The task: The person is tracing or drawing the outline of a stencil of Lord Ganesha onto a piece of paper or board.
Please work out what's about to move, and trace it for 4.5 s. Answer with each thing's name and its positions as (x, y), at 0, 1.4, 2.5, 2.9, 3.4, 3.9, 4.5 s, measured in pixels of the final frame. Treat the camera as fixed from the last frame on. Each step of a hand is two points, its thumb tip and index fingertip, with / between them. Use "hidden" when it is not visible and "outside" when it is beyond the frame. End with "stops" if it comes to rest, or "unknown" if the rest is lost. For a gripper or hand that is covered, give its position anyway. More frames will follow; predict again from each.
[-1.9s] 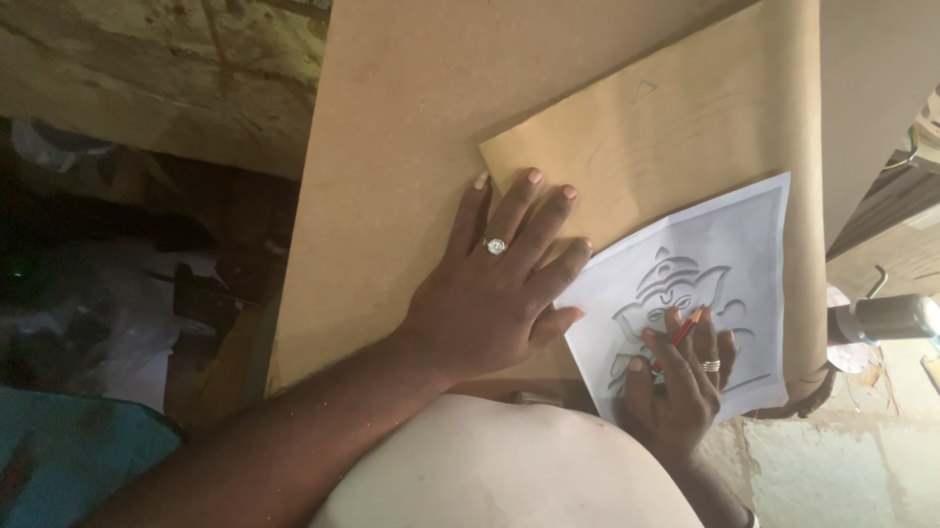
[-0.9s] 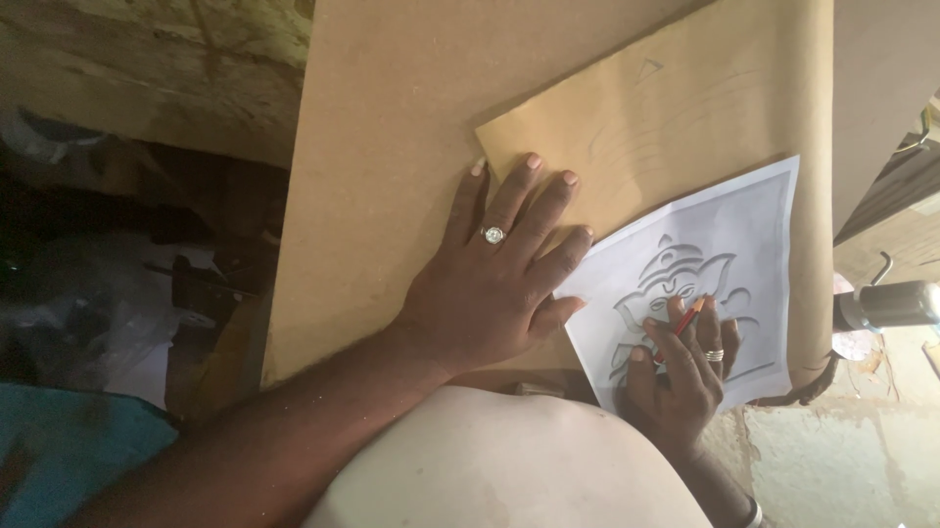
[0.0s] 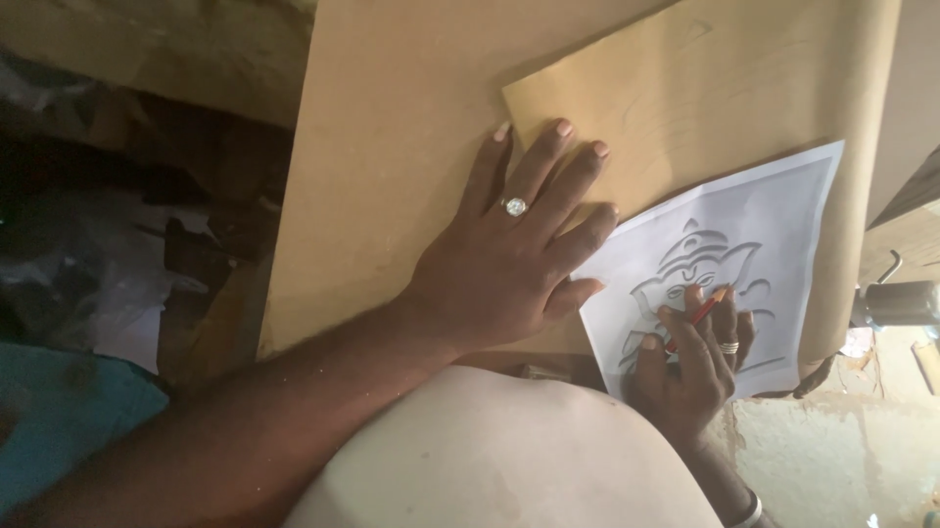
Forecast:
left hand: (596, 296)/(602, 209) (599, 292)/(606, 206) (604, 288)/(605, 204) (604, 290)/(607, 204) (604, 287)/(609, 203) (609, 283)/(612, 201) (610, 283)/(612, 200)

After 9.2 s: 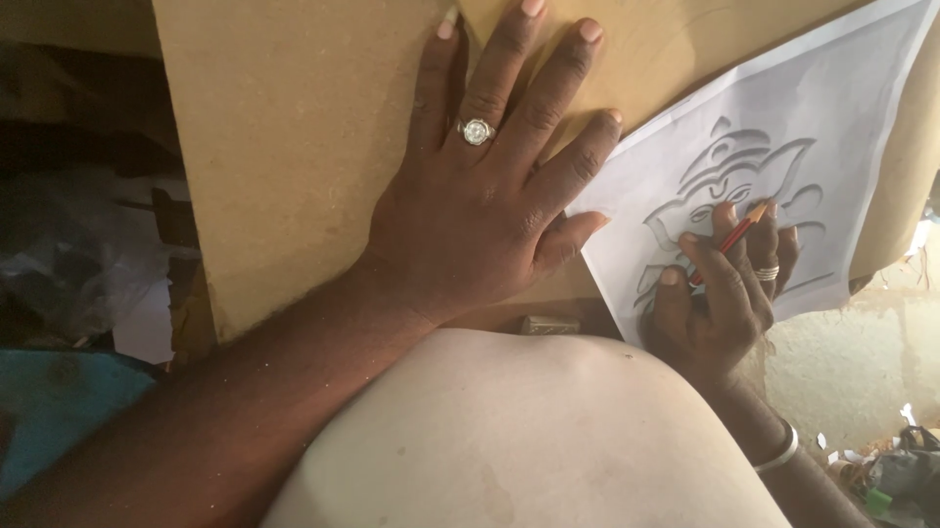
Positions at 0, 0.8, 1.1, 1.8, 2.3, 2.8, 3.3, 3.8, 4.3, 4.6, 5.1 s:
left hand: (611, 221)/(598, 121) (595, 228)/(597, 117) (591, 229)/(597, 116) (596, 227)/(595, 118) (591, 227)/(597, 112) (592, 229)/(610, 103) (581, 232)/(602, 109) (581, 231)/(602, 109) (579, 232)/(598, 113) stops

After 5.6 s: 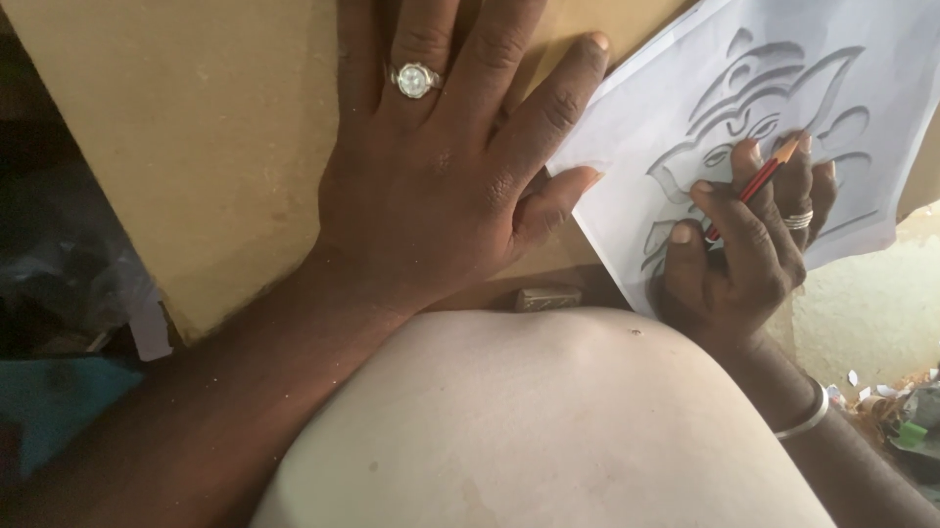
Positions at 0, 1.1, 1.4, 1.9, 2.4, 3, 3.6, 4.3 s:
left hand: (566, 199)/(587, 48) (572, 196)/(581, 49) (597, 186)/(583, 53) stops

